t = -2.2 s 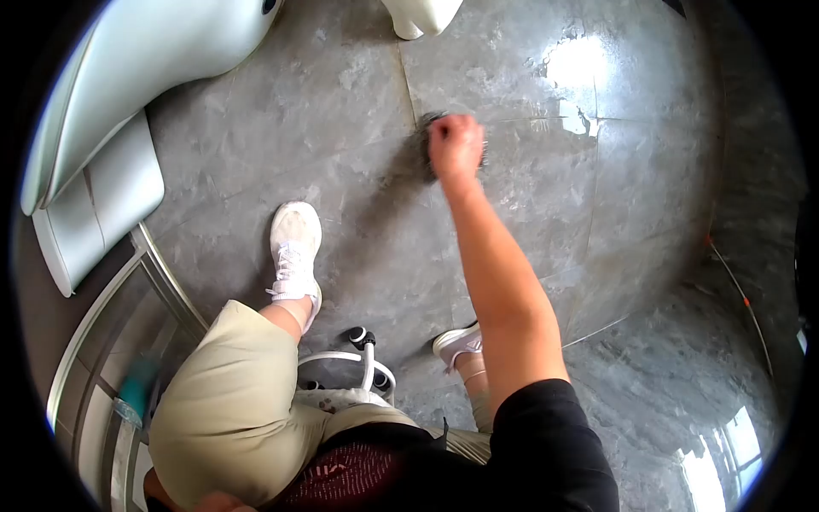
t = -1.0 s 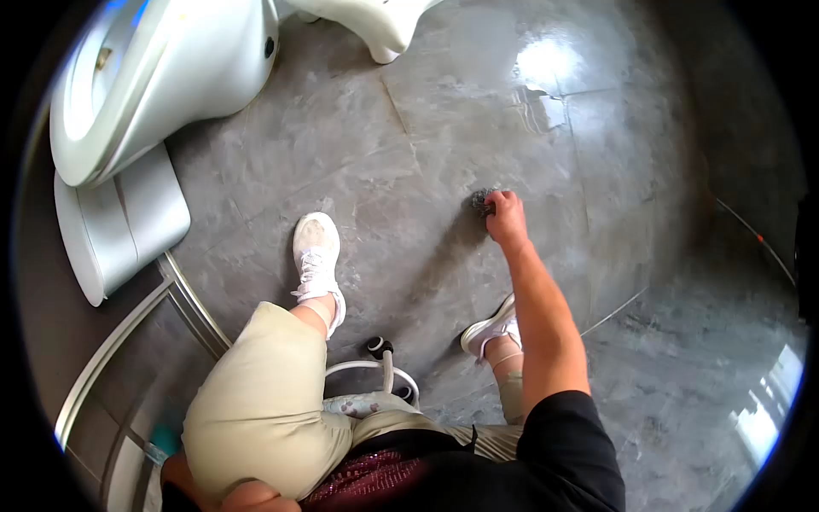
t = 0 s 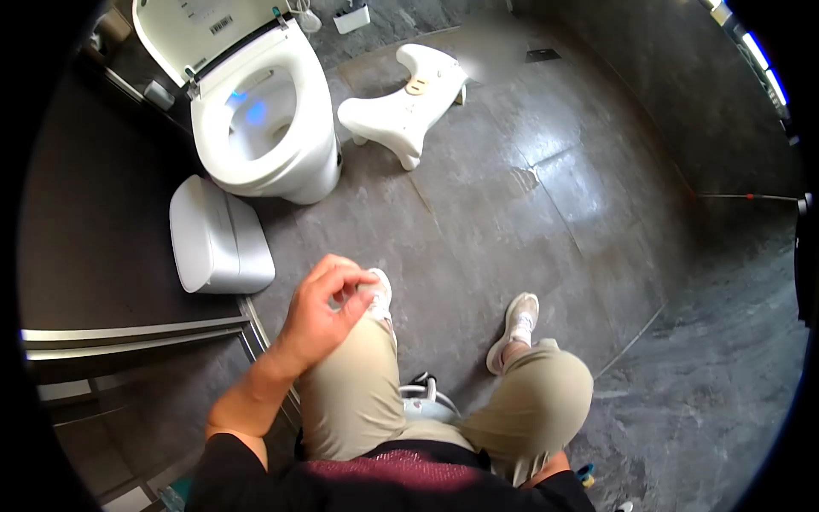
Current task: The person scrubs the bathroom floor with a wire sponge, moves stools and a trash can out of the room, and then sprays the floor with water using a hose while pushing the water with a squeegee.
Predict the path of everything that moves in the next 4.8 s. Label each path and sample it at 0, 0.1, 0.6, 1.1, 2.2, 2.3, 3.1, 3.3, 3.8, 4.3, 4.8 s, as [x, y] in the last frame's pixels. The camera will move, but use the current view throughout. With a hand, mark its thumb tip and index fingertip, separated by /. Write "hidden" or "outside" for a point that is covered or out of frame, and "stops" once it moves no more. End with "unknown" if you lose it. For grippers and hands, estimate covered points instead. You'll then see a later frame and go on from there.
white toilet footstool: [409, 102] [409, 102] [443, 79] [466, 114] [467, 153] [457, 159] [298, 395] [266, 447] [241, 464] [240, 470] [244, 477]
left hand: [369, 294]/[369, 278] [389, 237]/[390, 221] [422, 115]/[418, 134] [451, 170]/[454, 178] [461, 153]/[441, 159] [452, 166]/[424, 162] [294, 420]/[269, 399] [270, 468]/[247, 455] [246, 481]/[238, 478] [230, 477]/[238, 477] [232, 482]/[239, 483]
right hand: [540, 390]/[547, 384] [537, 376]/[544, 371] [542, 334]/[547, 329] [551, 295]/[554, 291] [551, 303]/[554, 299] [552, 309]/[554, 305] [531, 367]/[534, 359] [476, 376]/[477, 367] [420, 390]/[423, 381] [442, 407]/[448, 397] [468, 413]/[476, 405]

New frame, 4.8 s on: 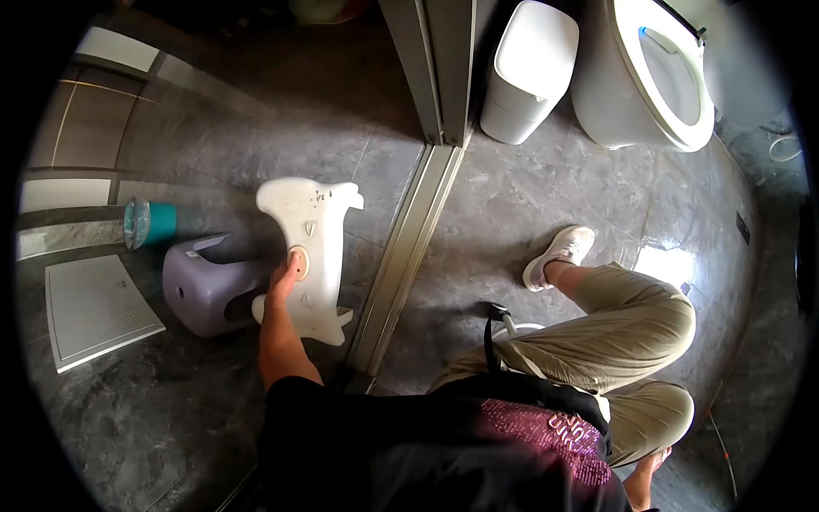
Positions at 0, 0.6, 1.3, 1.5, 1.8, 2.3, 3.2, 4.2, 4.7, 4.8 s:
white toilet footstool: [311, 259] [301, 250] [287, 260] stops
white lidded trash can: [530, 70] [530, 70] [530, 70] [531, 56] [547, 61] [541, 59] [530, 120] [512, 210] [459, 202] [438, 207]
left hand: [296, 254]/[293, 260] [336, 269]/[313, 235] [565, 109]/[528, 79] [565, 58]/[529, 57] [587, 77]/[558, 78] [575, 70]/[539, 69] [504, 120]/[512, 120] [449, 246]/[464, 235] [371, 252]/[392, 241] [346, 248]/[369, 234]
right hand: [624, 378]/[628, 376] [653, 439]/[654, 439] [744, 307]/[750, 300] [744, 302]/[747, 295] [742, 297]/[744, 291] [711, 255]/[712, 244] [608, 121]/[574, 140] [582, 154]/[566, 175] [535, 181]/[525, 176] [515, 183]/[506, 185]

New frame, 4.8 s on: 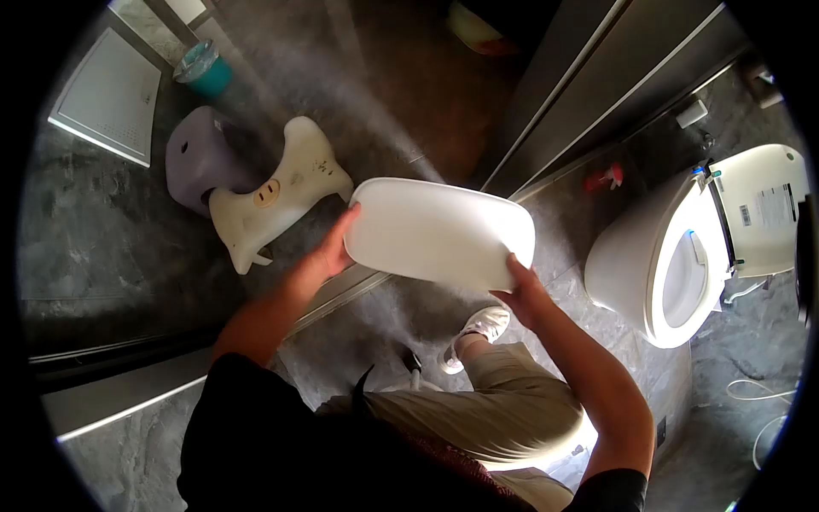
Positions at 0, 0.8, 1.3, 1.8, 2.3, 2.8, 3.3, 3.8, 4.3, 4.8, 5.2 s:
white lidded trash can: [439, 234] [424, 155] [460, 107] [465, 114] stops
red spray bottle: [603, 178] [603, 178] [603, 178] [603, 178] [603, 178] [603, 166] [468, 258] [251, 300] [243, 309] [247, 303] [235, 352]
left hand: [355, 205]/[376, 211] [420, 183]/[408, 169] [446, 94]/[434, 101] [495, 200]/[496, 205] [624, 182]/[620, 185] [613, 175]/[612, 176] [479, 265]/[481, 265] [254, 301]/[258, 297] [239, 306]/[244, 300] [263, 294]/[268, 296] [332, 329]/[336, 335]
right hand: [513, 254]/[503, 253] [474, 220]/[472, 230] [595, 292]/[587, 292] [607, 395]/[604, 390] [609, 367]/[610, 361] [620, 353]/[620, 348] [581, 404]/[584, 390] [560, 429]/[559, 419] [547, 442]/[554, 430] [598, 403]/[606, 388] [589, 373]/[593, 354]

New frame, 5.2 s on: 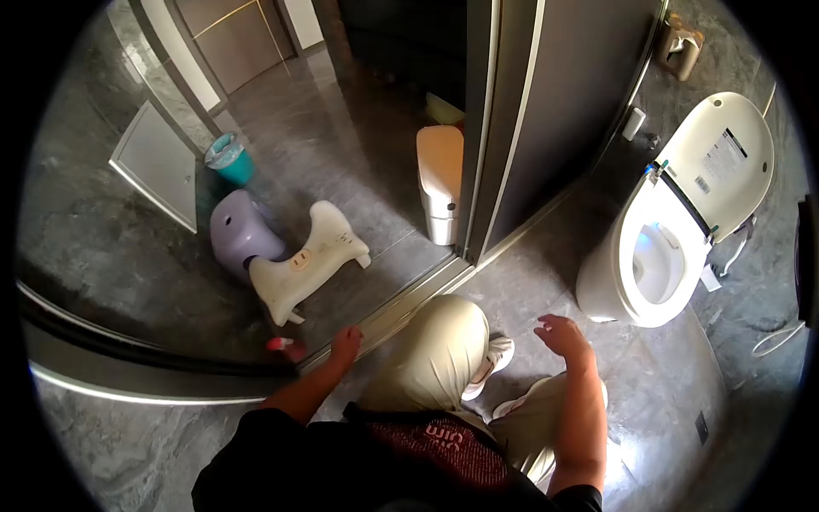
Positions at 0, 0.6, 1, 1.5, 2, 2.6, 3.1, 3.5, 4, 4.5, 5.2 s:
left hand: [356, 330]/[359, 337] [372, 306]/[382, 308] [527, 325]/[518, 304] [522, 307]/[525, 303] [593, 344]/[592, 331] [633, 416]/[641, 405] [639, 431]/[644, 421] [655, 455]/[660, 444] [689, 470]/[693, 477] [713, 390]/[715, 383] unknown
right hand: [537, 329]/[540, 319] [543, 332]/[545, 327] [571, 322]/[574, 318] [601, 334]/[604, 334] [626, 363]/[623, 360] [639, 409]/[640, 408] [695, 463]/[696, 460] outside outside [673, 489]/[673, 490] [714, 501]/[712, 503]

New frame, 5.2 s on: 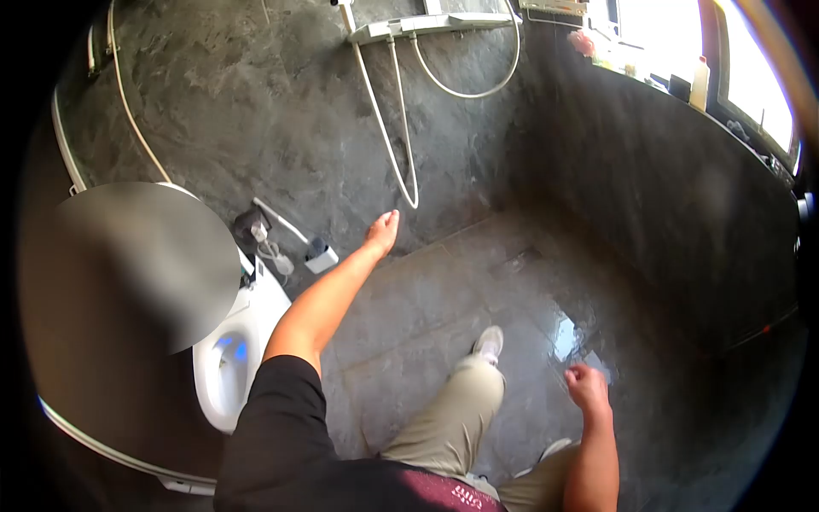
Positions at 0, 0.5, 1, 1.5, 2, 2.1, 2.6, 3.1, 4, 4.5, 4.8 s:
white handheld sprayer with hose: [346, 13] [346, 13] [353, 8] [338, 16] [457, 112] [498, 125] [580, 167] [593, 175] [576, 199] [577, 241] [601, 243]
left hand: [397, 211]/[392, 214] [382, 119]/[365, 125] [367, 57]/[365, 61] [354, 40]/[349, 44] [458, 138]/[453, 139] [498, 154]/[491, 154] [568, 196]/[567, 211] [577, 203]/[574, 220] [559, 224]/[556, 230] [554, 255]/[550, 255] [579, 252]/[575, 248]
right hand: [567, 374]/[573, 370] [609, 302]/[611, 303] [596, 291]/[597, 291] [595, 296]/[595, 295] [552, 231]/[554, 226] [545, 190]/[547, 190] [590, 198]/[589, 196] [589, 209]/[586, 207] [581, 235]/[579, 233] [718, 319]/[721, 318] [750, 306]/[751, 300]

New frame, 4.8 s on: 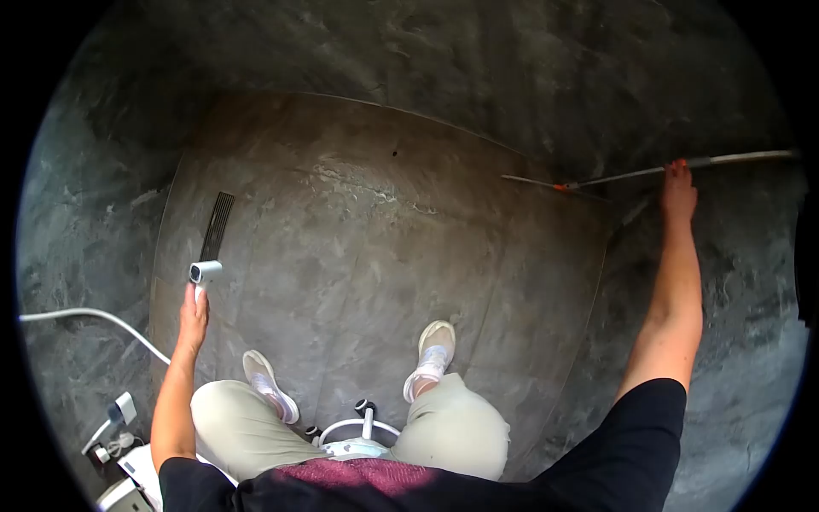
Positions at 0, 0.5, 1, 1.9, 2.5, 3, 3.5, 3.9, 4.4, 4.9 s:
white handheld sprayer with hose: [202, 276] [227, 252] [219, 273] [231, 290] [230, 295] [201, 299] [176, 342] [190, 416] [203, 500] outside
floor squeegee with orange fittings: [676, 166] [684, 183] [672, 247] [465, 319] [465, 319] [465, 319] [465, 319] [469, 343] [444, 509] outside
left hand: [203, 293]/[200, 280] [230, 269]/[220, 253] [225, 290]/[211, 272] [222, 292]/[233, 295] [227, 304]/[232, 302] [207, 311]/[208, 308] [186, 350]/[185, 349] [198, 425]/[198, 422] [212, 507]/[205, 500] outside
right hand: [671, 181]/[671, 165] [700, 180]/[699, 173] [676, 251]/[684, 246] [406, 196]/[409, 195] [391, 168]/[392, 166] [383, 177]/[385, 174] [448, 344]/[463, 348] [432, 447]/[438, 446] outside outside

